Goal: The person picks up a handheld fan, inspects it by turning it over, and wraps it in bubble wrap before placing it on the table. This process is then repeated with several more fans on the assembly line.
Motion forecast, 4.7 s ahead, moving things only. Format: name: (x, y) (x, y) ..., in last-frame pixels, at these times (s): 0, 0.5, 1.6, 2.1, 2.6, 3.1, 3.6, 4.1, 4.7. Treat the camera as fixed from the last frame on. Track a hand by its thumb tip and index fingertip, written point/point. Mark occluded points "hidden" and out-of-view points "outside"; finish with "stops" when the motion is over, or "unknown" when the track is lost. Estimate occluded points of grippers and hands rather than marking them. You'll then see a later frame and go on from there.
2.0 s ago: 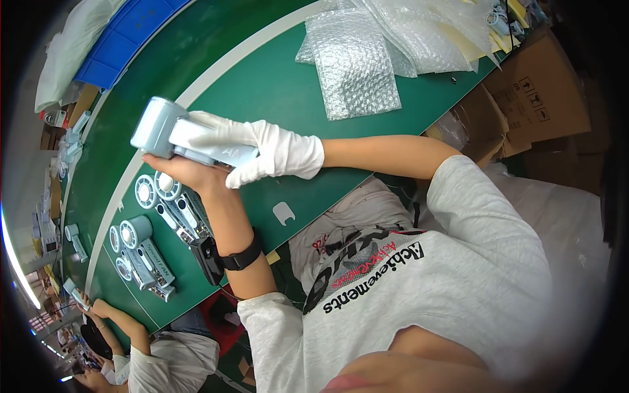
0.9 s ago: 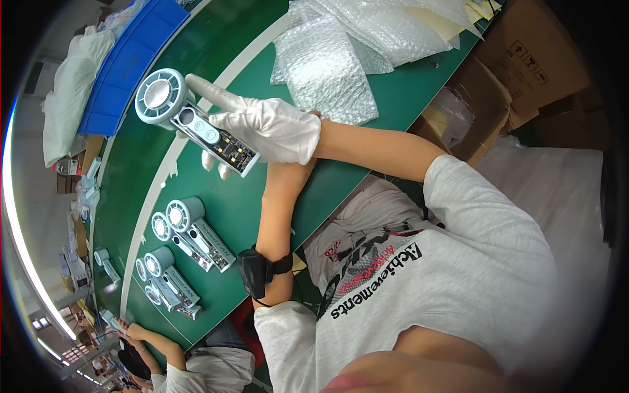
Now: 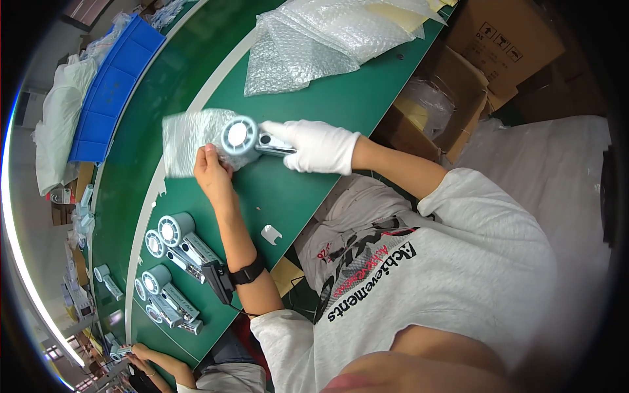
light blue handheld fan: (259, 140) (229, 132) (157, 84) (157, 84) (157, 84) hidden hidden hidden hidden
light blue handheld fan: (190, 243) (190, 243) (189, 239) (223, 135) (198, 147) (181, 175) (175, 175) (175, 166) (203, 38)
clear bubble wrap bag: (199, 142) (179, 101) (152, 86) (152, 86) (152, 86) hidden hidden hidden hidden
left hand: (219, 145)/(223, 147) (211, 140)/(209, 140) (214, 248)/(180, 247) (237, 139)/(206, 123) (220, 155)/(173, 153) (151, 181)/(171, 148) (133, 188)/(144, 163) (150, 172)/(161, 136) (279, 106)/(277, 86)
right hand: (280, 154)/(268, 133) (242, 140)/(234, 141) (178, 136)/(178, 142) (193, 98)/(178, 98) (198, 170)/(166, 130) (221, 208)/(180, 164) (228, 199)/(193, 183) (199, 152)/(176, 152) (203, 96)/(179, 71)

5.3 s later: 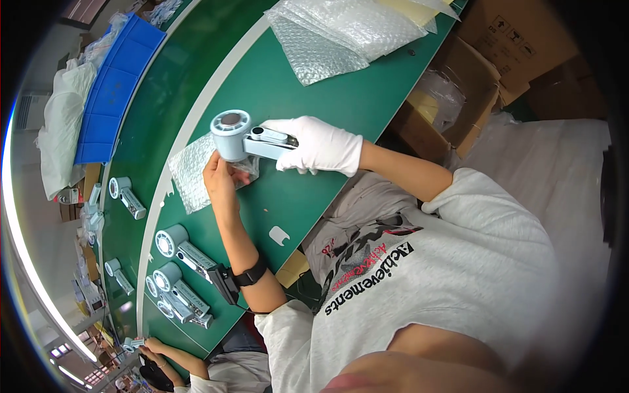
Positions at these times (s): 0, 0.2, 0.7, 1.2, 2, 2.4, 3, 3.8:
light blue handheld fan: (252, 140) (253, 151) (168, 98) (205, 29) (205, 29) (205, 29) (205, 29) hidden
light blue handheld fan: (126, 196) (126, 196) (126, 196) (125, 174) (235, 152) (206, 139) (214, 162) (221, 182)
clear bubble wrap bag: (203, 171) (200, 164) (161, 91) (202, 28) (202, 28) (202, 28) (202, 28) hidden
left hand: (222, 152)/(231, 153) (221, 149)/(223, 149) (184, 121)/(180, 122) (140, 172)/(125, 182) (233, 142)/(227, 124) (248, 137)/(196, 137) (254, 155)/(184, 160) (184, 175)/(207, 137)
right hand: (285, 167)/(260, 142) (290, 158)/(264, 132) (168, 79)/(162, 79) (202, 112)/(199, 116) (204, 120)/(192, 119) (205, 147)/(186, 126) (207, 151)/(181, 154) (213, 185)/(189, 136)

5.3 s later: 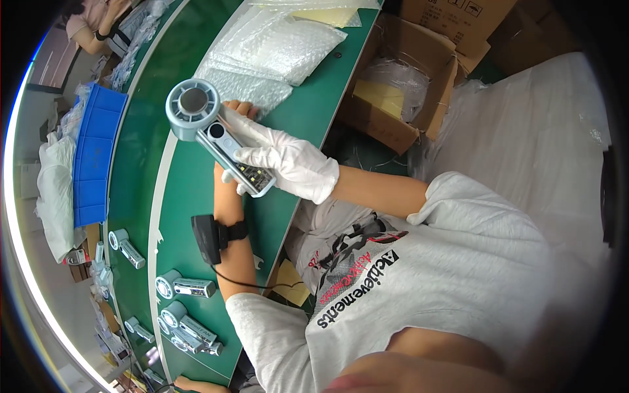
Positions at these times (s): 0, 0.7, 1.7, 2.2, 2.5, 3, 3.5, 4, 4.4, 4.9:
light blue handheld fan: (218, 138) (234, 178) (117, 132) (117, 132) (117, 132) hidden hidden hidden hidden hidden
light blue handheld fan: (125, 248) (125, 248) (122, 212) (121, 200) (170, 206) (184, 200) (178, 190) (190, 225) (183, 216) (181, 212)
clear bubble wrap bag: (246, 90) (188, 180) (115, 135) (115, 135) (115, 135) hidden hidden hidden hidden hidden
left hand: (249, 121)/(246, 110) (213, 174)/(212, 175) (190, 199)/(163, 206) (161, 214)/(158, 214) (155, 215)/(165, 182) (168, 206)/(190, 177) (212, 176)/(169, 186) (166, 228)/(178, 183) (166, 221)/(177, 187) (149, 222)/(166, 181)
right hand: (244, 157)/(220, 112) (268, 182)/(244, 159) (138, 218)/(138, 210) (138, 212)/(137, 202) (186, 199)/(183, 188) (158, 183)/(150, 180) (173, 200)/(156, 182) (182, 216)/(156, 212) (223, 244)/(193, 234) (223, 234)/(202, 213)

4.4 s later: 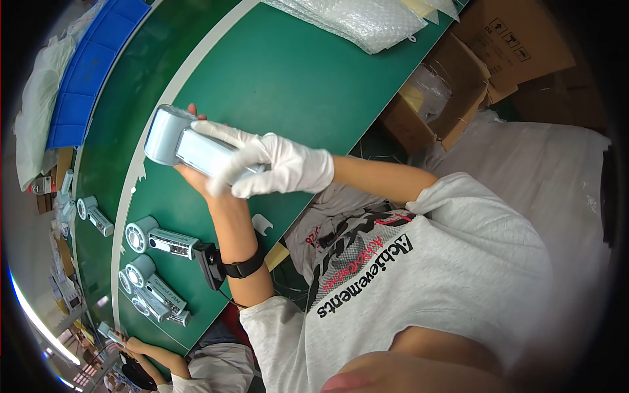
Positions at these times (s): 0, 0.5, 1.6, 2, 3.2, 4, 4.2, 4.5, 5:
light blue handheld fan: (197, 149) (194, 144) (414, 51) (357, 60) (261, 136) (161, 20) stops
light blue handheld fan: (94, 215) (94, 215) (94, 215) (94, 215) (94, 215) (94, 215) (91, 119) (101, 185) (169, 159)
clear bubble wrap bag: hidden hidden (321, 0) (240, 85) (190, 125) (161, 16) stops
clear bubble wrap bag: hidden hidden hidden hidden (237, 76) (207, 87) (215, 69) stops
left hand: (163, 153)/(188, 114) (144, 149)/(179, 101) (328, 40)/(329, 25) (233, 147)/(231, 126) (252, 165)/(250, 165) (240, 127)/(210, 113) (234, 125)/(201, 115) (134, 174)/(154, 141) (162, 165)/(193, 129)
right hand: (238, 197)/(206, 176) (236, 184)/(213, 153) (414, 66)/(380, 87) (347, 68)/(318, 113) (289, 136)/(262, 126) (125, 89)/(129, 78) (133, 119)/(135, 111) (152, 159)/(161, 148) (140, 127)/(136, 120)

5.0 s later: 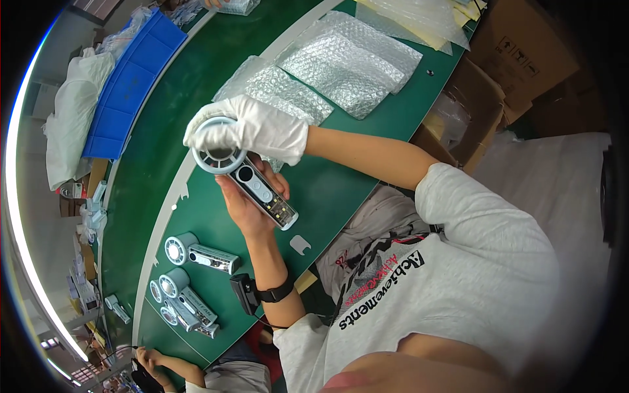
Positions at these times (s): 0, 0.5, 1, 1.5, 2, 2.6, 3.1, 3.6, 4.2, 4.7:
light blue handheld fan: (243, 172) (221, 174) (236, 199) (212, 216) (217, 198) (269, 121) (314, 164) (294, 156) (234, 105) (189, 69)
light blue handheld fan: (200, 254) (200, 254) (200, 254) (200, 254) (200, 254) (200, 254) (200, 254) (200, 254) (200, 254) (188, 247)
clear bubble wrap bag: (260, 93) (260, 93) (260, 93) (260, 93) (260, 93) (250, 118) (261, 141) (236, 156) (223, 106) (212, 47)
left hand: (215, 181)/(243, 152) (249, 163)/(187, 171) (194, 188)/(221, 152) (178, 205)/(193, 165) (174, 203)/(193, 159) (282, 157)/(262, 138) (291, 153)/(287, 149) (289, 158)/(287, 157) (260, 149)/(251, 147) (338, 234)/(326, 229)
right hand: (200, 145)/(193, 139) (203, 173)/(187, 149) (237, 191)/(213, 188) (279, 251)/(225, 213) (262, 216)/(231, 177) (291, 101)/(256, 116) (353, 180)/(320, 158) (323, 167)/(302, 142) (183, 54)/(168, 59) (265, 253)/(263, 249)

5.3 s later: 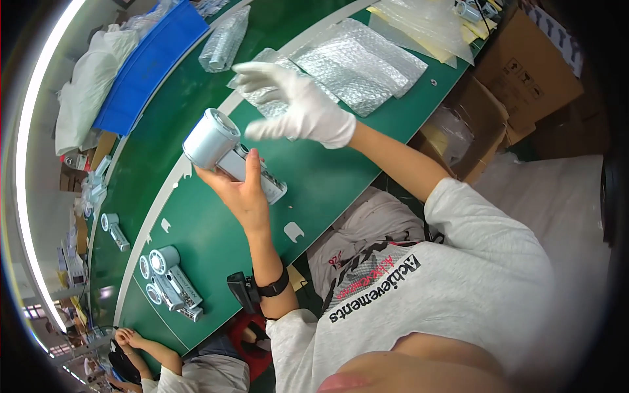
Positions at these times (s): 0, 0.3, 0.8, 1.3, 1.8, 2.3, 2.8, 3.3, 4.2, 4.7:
light blue handheld fan: (232, 157) (241, 149) (235, 179) (241, 177) (241, 169) (356, 89) (307, 121) (231, 62) (254, 37) (254, 37)
light blue handheld fan: (114, 231) (114, 231) (114, 231) (114, 231) (114, 231) (114, 231) (114, 231) (114, 231) (264, 132) (242, 144)
clear bubble wrap bag: (277, 83) (277, 83) (277, 83) (277, 83) (277, 83) (287, 104) (263, 107) (225, 59) (251, 35) (251, 35)
left hand: (260, 152)/(210, 142) (266, 154)/(212, 143) (204, 171)/(227, 142) (192, 170)/(211, 150) (204, 159)/(213, 132) (302, 125)/(298, 125) (304, 126)/(300, 124) (233, 106)/(230, 103) (275, 141)/(261, 127) (250, 149)/(227, 126)
right hand: (247, 123)/(234, 89) (233, 162)/(219, 126) (267, 227)/(246, 156) (274, 219)/(254, 181) (282, 158)/(250, 174) (382, 129)/(348, 97) (329, 151)/(316, 129) (230, 63)/(240, 49) (236, 130)/(226, 99) (246, 142)/(216, 101)

